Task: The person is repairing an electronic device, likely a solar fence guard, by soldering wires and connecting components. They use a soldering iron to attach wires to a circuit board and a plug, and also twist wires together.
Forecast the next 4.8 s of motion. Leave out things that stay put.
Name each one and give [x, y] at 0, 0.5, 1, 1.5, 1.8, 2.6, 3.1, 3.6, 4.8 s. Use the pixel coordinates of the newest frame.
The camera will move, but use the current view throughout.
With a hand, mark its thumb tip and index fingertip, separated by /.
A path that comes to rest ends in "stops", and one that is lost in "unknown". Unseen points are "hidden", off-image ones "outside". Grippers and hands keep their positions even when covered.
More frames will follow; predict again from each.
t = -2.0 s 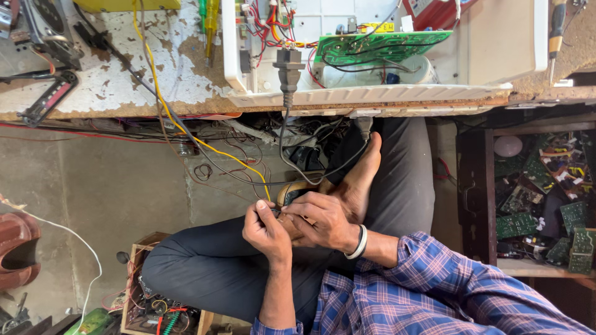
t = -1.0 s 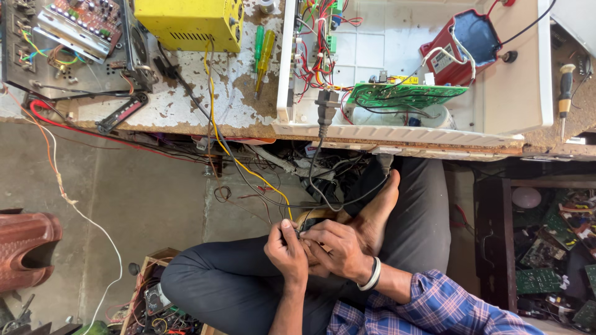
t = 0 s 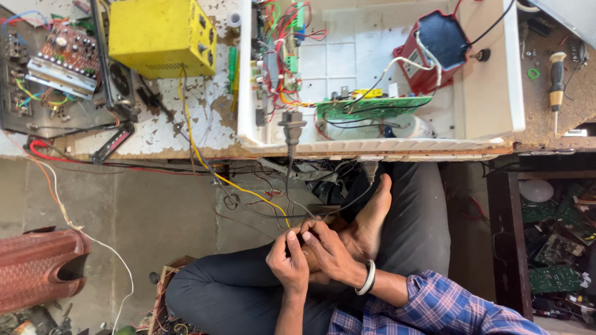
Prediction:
yellow wire: [207, 167] [192, 164] [209, 169] [211, 172] [209, 171] [217, 173] [220, 174] [230, 162] [274, 157]
black power cord with stripped ends: [288, 191] [284, 191] [291, 193] [294, 187] [293, 187] [298, 189] [301, 191] [345, 181] [370, 195]
left hand: [290, 232]/[297, 229] [217, 236]/[227, 233] [270, 230]/[275, 225] [293, 237]/[297, 230] [297, 238]/[295, 236] [303, 242]/[305, 241] [303, 241]/[305, 239] [279, 232]/[284, 231] [274, 239]/[282, 239]
right hand: [307, 235]/[303, 232] [312, 231]/[311, 233] [305, 241]/[304, 238] [309, 248]/[306, 243] [305, 244]/[306, 240] [307, 239]/[309, 238] [309, 239]/[310, 237] [316, 230]/[322, 229] [304, 228]/[313, 227]

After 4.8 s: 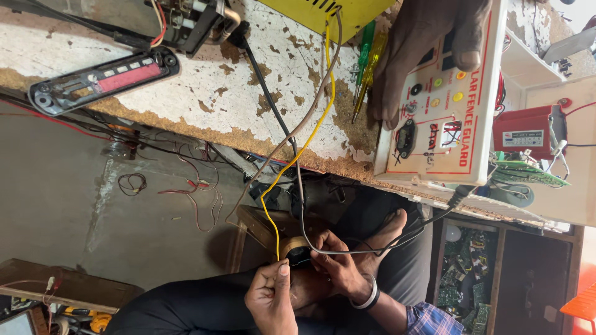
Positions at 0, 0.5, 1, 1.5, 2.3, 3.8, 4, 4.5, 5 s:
yellow wire: [296, 158] [286, 154] [276, 153] [271, 149] [243, 171] [256, 178] [255, 161] [302, 181] [323, 211]
black power cord with stripped ends: [410, 234] [399, 224] [394, 219] [380, 217] [350, 219] [359, 209] [376, 219] [402, 261] [417, 263]
left hand: [284, 265]/[289, 265] [286, 267]/[290, 266] [290, 268]/[293, 266] [293, 264]/[296, 262] [297, 259]/[295, 259] [314, 267]/[313, 264] [302, 273]/[303, 272] [267, 308]/[267, 308] [287, 329]/[284, 334]
right hand: [314, 253]/[320, 250] [316, 253]/[320, 249] [319, 255]/[324, 251] [321, 256]/[325, 253] [333, 271]/[337, 270] [325, 261]/[330, 259] [312, 256]/[319, 268] [305, 270]/[309, 261] [309, 273]/[314, 265]

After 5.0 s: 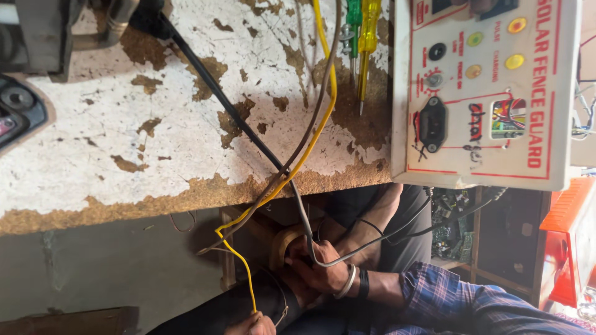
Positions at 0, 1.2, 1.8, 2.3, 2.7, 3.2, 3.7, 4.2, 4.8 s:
yellow wire: [289, 177] [306, 176] [246, 151] [195, 189] [283, 227] [289, 239] [288, 238] [292, 230] [287, 215]
black power cord with stripped ends: [405, 237] [404, 239] [382, 237] [359, 213] [364, 191] [380, 212] [370, 199] [361, 191] [352, 187]
left hand: [267, 306]/[265, 312] [248, 325]/[256, 320] [249, 304]/[252, 300] [280, 282]/[279, 282] [304, 275]/[300, 266] [304, 278]/[299, 267] [313, 272]/[308, 265] [321, 270]/[314, 262] [324, 267]/[318, 263]
right hand: [290, 263]/[295, 254] [289, 262]/[291, 254] [282, 259]/[283, 249] [308, 269]/[313, 266] [324, 265]/[330, 257] [343, 278]/[345, 268] [325, 268]/[327, 259] [320, 257]/[321, 251] [321, 258]/[323, 251]

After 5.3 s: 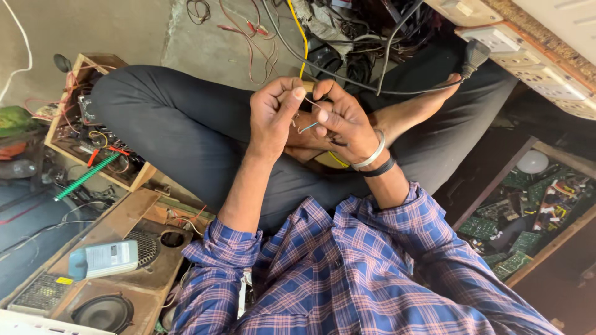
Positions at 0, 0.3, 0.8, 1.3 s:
left hand: [301, 89]/[305, 89] [302, 91]/[306, 89] [297, 86]/[301, 88] [311, 97]/[311, 98]
right hand: [319, 110]/[317, 95] [320, 109]/[318, 92] [323, 105]/[322, 100] [343, 85]/[340, 83]

